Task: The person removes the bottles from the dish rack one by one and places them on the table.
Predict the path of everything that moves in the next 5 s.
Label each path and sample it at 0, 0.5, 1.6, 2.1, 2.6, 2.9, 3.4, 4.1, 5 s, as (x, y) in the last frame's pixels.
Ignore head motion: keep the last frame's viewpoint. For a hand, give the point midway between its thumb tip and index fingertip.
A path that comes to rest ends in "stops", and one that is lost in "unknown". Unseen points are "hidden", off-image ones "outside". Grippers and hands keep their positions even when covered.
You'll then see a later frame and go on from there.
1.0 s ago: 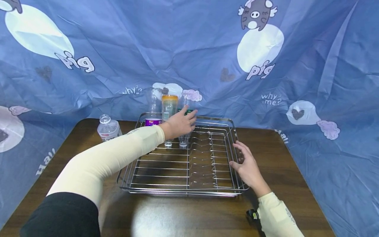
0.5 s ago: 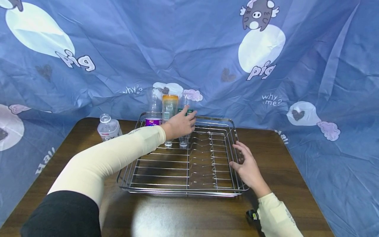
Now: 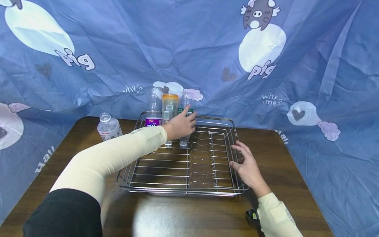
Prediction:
clear plastic bottle with green label: (185, 118) (185, 118) (186, 115) (185, 115) (186, 117) (188, 116) (190, 118) (190, 124) (194, 129)
left hand: (186, 130) (187, 129) (188, 126) (185, 127) (187, 126) (188, 125) (190, 127) (190, 130) (194, 136)

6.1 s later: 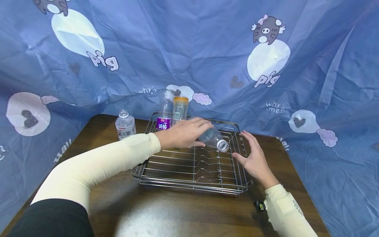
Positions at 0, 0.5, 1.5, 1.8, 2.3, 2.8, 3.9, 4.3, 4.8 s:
clear plastic bottle with green label: (206, 134) (207, 133) (208, 136) (209, 137) (212, 138) (215, 139) (214, 142) stops
right hand: (233, 142) (231, 140) (226, 141) (224, 140) (219, 140) (217, 140) (214, 142) stops

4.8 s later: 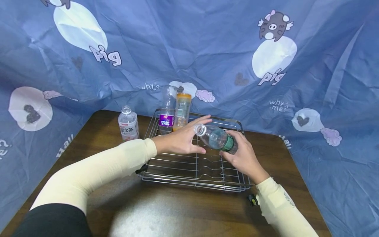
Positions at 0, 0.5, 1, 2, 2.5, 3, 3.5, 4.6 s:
clear plastic bottle with green label: (220, 140) (224, 139) (228, 137) (231, 135) (232, 135) (234, 134) (237, 133) (242, 133)
left hand: (207, 135) (204, 136) (202, 139) (196, 140) (193, 140) (190, 140) (186, 140) (177, 138)
right hand: (219, 141) (223, 141) (226, 139) (229, 138) (230, 138) (232, 138) (233, 137) (236, 136)

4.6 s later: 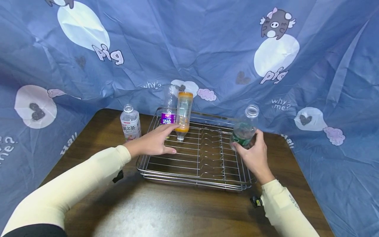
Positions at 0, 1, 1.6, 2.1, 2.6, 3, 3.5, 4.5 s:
clear plastic bottle with green label: (243, 132) (249, 133) (255, 133) (262, 133) (273, 135) (274, 137) (273, 141) (268, 144)
left hand: (178, 136) (165, 127) (161, 127) (161, 130) unknown
right hand: (238, 135) (242, 134) (246, 134) (254, 132) (263, 134) (263, 136) (262, 141) (257, 147)

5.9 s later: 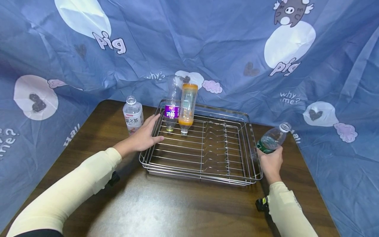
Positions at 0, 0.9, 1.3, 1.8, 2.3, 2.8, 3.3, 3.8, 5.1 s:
right hand: (261, 145) (260, 145) (259, 145) (262, 141) (266, 136) (268, 133) (272, 130) (274, 127) (277, 119)

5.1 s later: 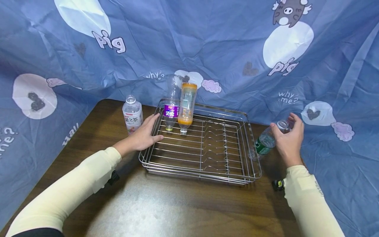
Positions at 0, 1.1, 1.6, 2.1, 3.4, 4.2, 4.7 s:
right hand: (275, 118) (274, 113) (264, 110) (250, 112) (230, 118) (217, 118) (212, 118)

